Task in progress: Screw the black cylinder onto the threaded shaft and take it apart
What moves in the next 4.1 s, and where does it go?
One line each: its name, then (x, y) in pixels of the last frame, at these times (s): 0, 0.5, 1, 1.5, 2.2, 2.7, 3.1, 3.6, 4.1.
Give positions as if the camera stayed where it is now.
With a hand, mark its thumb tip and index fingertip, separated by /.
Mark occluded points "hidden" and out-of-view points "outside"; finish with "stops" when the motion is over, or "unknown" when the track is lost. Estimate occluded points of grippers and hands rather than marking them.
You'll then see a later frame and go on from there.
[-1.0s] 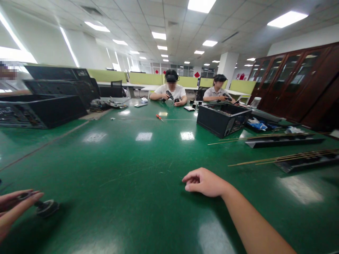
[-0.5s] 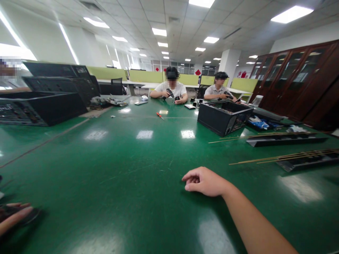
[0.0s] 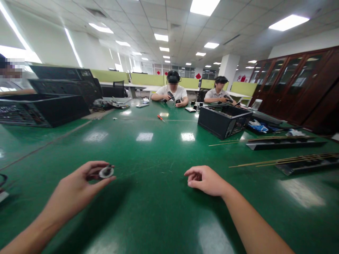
black shaft with silver cylindrical collar: (106, 171) (176, 181) (176, 185) (176, 184) (176, 184) (176, 184) (175, 183) stops
left hand: (115, 176)/(108, 166) (179, 188)/(180, 177) (178, 193)/(180, 184) (178, 190)/(179, 183) (178, 190)/(180, 183) (176, 188)/(178, 182) (176, 187)/(178, 181) stops
right hand: (189, 185)/(184, 178) (187, 191)/(183, 178) (184, 190)/(181, 188) (182, 189)/(181, 188) (183, 189)/(181, 188) (183, 189)/(183, 187) (185, 187)/(184, 187) (185, 185)/(185, 184) (187, 184)/(186, 184)

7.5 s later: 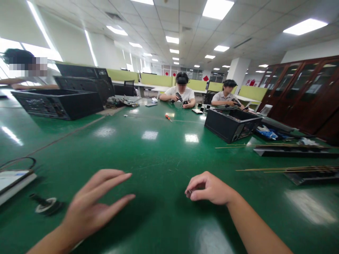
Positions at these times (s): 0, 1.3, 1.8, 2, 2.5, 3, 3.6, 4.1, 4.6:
black shaft with silver cylindrical collar: (46, 205) hidden hidden hidden (168, 167) (180, 178) stops
black cylindrical coil spring: (189, 193) hidden hidden hidden (172, 165) (186, 179) (188, 181) stops
right hand: (190, 200)/(185, 195) (193, 200)/(185, 188) (193, 201)/(185, 188) (193, 201)/(185, 187) (196, 180)/(192, 164) (191, 187)/(187, 176) (188, 186)/(184, 182) stops

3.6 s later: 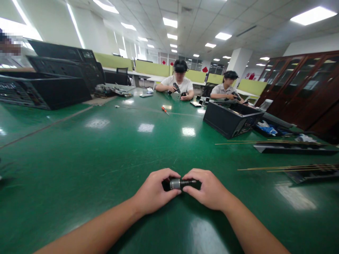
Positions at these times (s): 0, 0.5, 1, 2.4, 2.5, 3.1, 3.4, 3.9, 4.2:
black cylindrical coil spring: (185, 183) (186, 184) (187, 183) (188, 180) (188, 180) (190, 179) (195, 178) (196, 177) (197, 176)
left hand: (178, 192)/(181, 181) (178, 191)/(182, 182) (179, 190)/(181, 180) (177, 187)/(180, 177) (177, 187)/(180, 177) (177, 185)/(180, 176) (176, 184)/(179, 175) stops
right hand: (186, 189)/(182, 184) (184, 189)/(182, 187) (185, 188)/(183, 186) (187, 185)/(186, 184) (188, 185)/(186, 184) (190, 184)/(188, 183) (191, 182)/(190, 181) stops

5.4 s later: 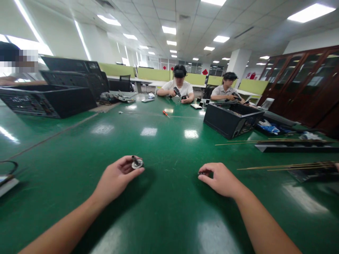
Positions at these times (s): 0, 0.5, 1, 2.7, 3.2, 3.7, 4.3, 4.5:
black shaft with silver cylindrical collar: (137, 163) (99, 179) (14, 214) hidden hidden hidden (180, 181) (181, 182)
black cylindrical coil spring: (203, 173) (200, 175) (183, 198) hidden hidden hidden (187, 181) (190, 183)
right hand: (200, 177)/(198, 176) (197, 179)/(195, 178) (184, 208)/(180, 200) (188, 193)/(184, 185) (188, 194)/(184, 186) (191, 187)/(185, 178) (207, 185)/(191, 170) (195, 190)/(189, 179)

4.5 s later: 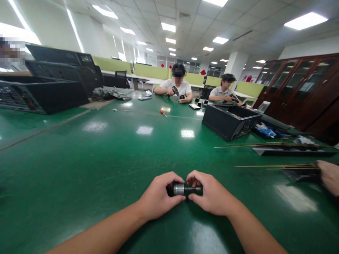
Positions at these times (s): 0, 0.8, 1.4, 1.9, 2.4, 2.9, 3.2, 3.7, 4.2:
right hand: (194, 197)/(188, 185) (187, 195)/(184, 192) (188, 195)/(185, 193) (190, 193)/(186, 192) (189, 195)/(186, 192) (189, 193)/(187, 192) stops

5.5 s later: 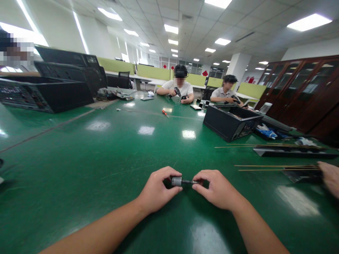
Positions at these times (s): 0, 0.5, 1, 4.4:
black shaft with silver cylindrical collar: (179, 181) (179, 181) (178, 180) outside
right hand: (194, 186)/(193, 187) (195, 186)/(194, 185) (197, 186)/(195, 185) (194, 196)/(187, 182)

